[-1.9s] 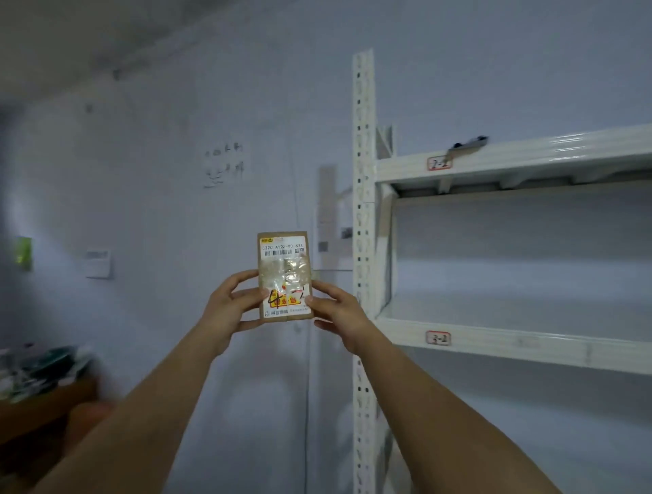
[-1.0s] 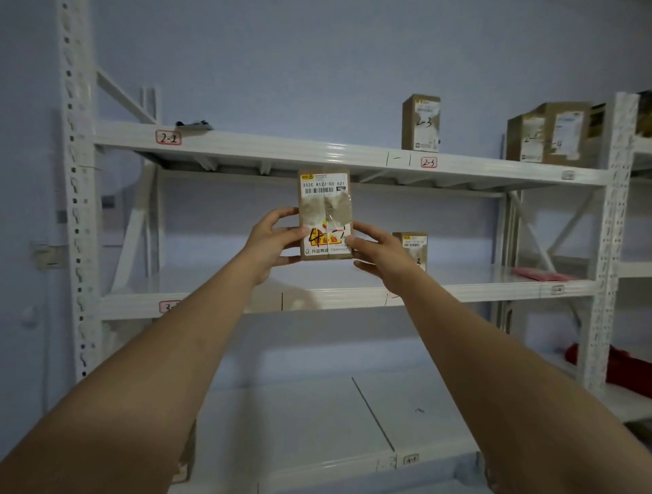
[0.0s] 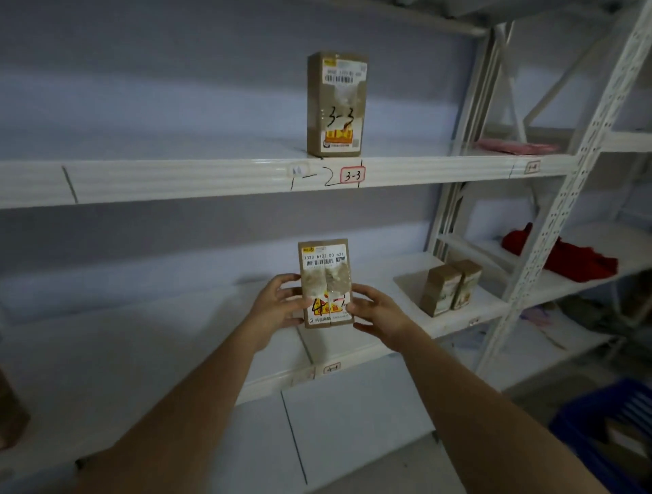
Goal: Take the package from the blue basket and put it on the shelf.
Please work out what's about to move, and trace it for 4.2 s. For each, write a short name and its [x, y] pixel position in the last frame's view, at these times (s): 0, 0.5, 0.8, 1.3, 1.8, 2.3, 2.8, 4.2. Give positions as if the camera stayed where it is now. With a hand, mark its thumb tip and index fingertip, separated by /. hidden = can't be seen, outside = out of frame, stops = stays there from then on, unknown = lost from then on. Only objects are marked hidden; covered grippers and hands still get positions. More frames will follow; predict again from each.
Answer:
small cardboard box marked 4-2: [326, 283] [325, 312] [327, 317] [328, 322] [300, 316] [175, 347] [28, 387] [41, 394]
left hand: [312, 300]/[302, 278] [315, 333]/[306, 313] [320, 338]/[309, 319] [321, 345]/[311, 324] [293, 342]/[283, 320] [164, 388]/[146, 360] outside [43, 447]/[27, 431]
right hand: [347, 308]/[346, 289] [342, 338]/[337, 317] [345, 338]/[339, 319] [347, 342]/[341, 324] [319, 335]/[312, 316] [204, 363]/[196, 339] [59, 411]/[67, 382] [60, 426]/[77, 406]

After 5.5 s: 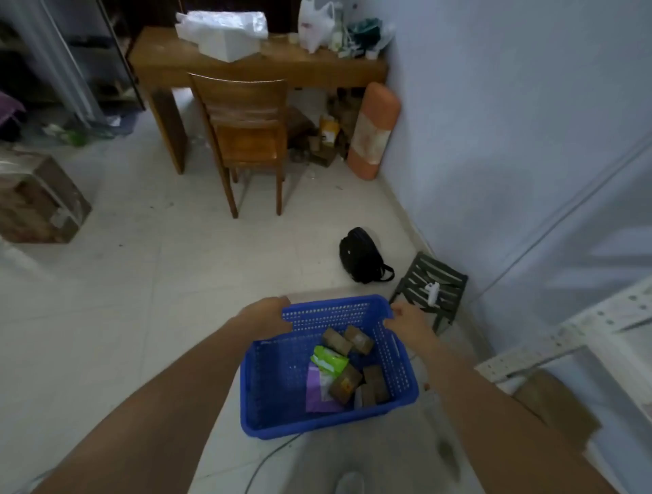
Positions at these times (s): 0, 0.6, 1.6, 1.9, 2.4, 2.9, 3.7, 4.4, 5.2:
cardboard box marked 2-2: [364, 397] [364, 397] [363, 399] [362, 398] [324, 327] [315, 222] outside outside outside
left hand: [289, 323]/[288, 305] [314, 310]/[308, 298] [302, 384]/[299, 380] [303, 388]/[299, 388] [303, 331]/[303, 336] [290, 214]/[287, 224] outside outside outside
right hand: [385, 321]/[391, 313] [347, 301]/[354, 306] [357, 385]/[368, 384] [359, 387]/[365, 386] [332, 329]/[330, 329] [323, 211]/[319, 207] outside outside outside

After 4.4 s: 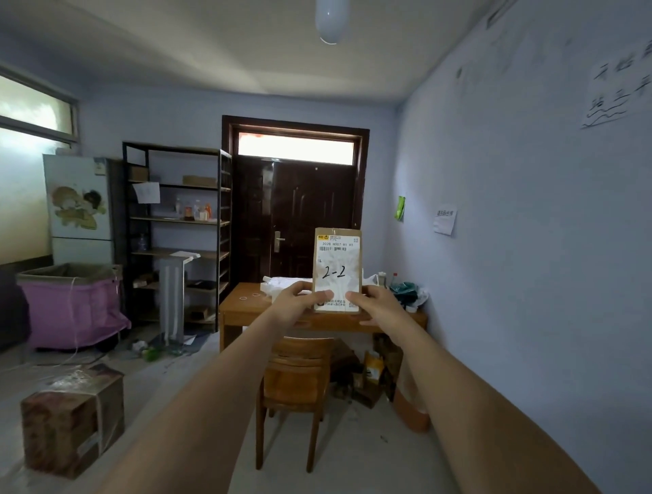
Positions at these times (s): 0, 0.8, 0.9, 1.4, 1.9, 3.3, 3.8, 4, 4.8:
cardboard box marked 2-2: [337, 270] [577, 364] outside hidden hidden hidden hidden hidden hidden
left hand: [332, 292]/[323, 289] [564, 400]/[538, 382] [644, 436]/[619, 419] unknown
right hand: [345, 293]/[348, 291] [584, 401]/[586, 398] outside unknown

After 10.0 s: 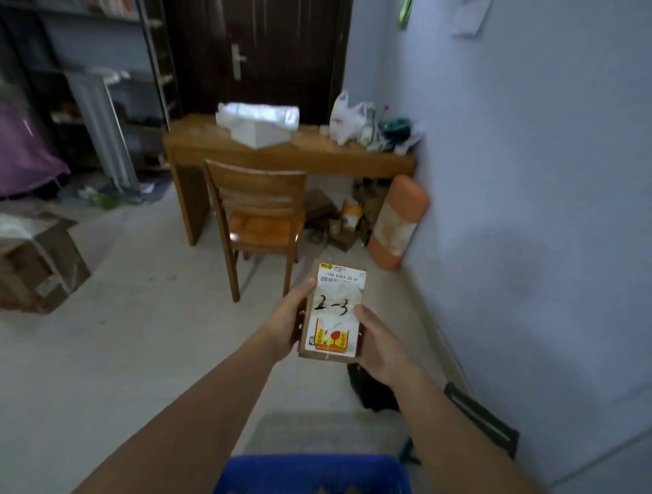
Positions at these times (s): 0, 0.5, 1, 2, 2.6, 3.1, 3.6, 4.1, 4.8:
cardboard box marked 2-3 with red and yellow sticker: [333, 313] outside hidden hidden hidden hidden hidden hidden hidden
left hand: [320, 281]/[328, 294] outside unknown
right hand: [350, 308]/[335, 306] outside unknown

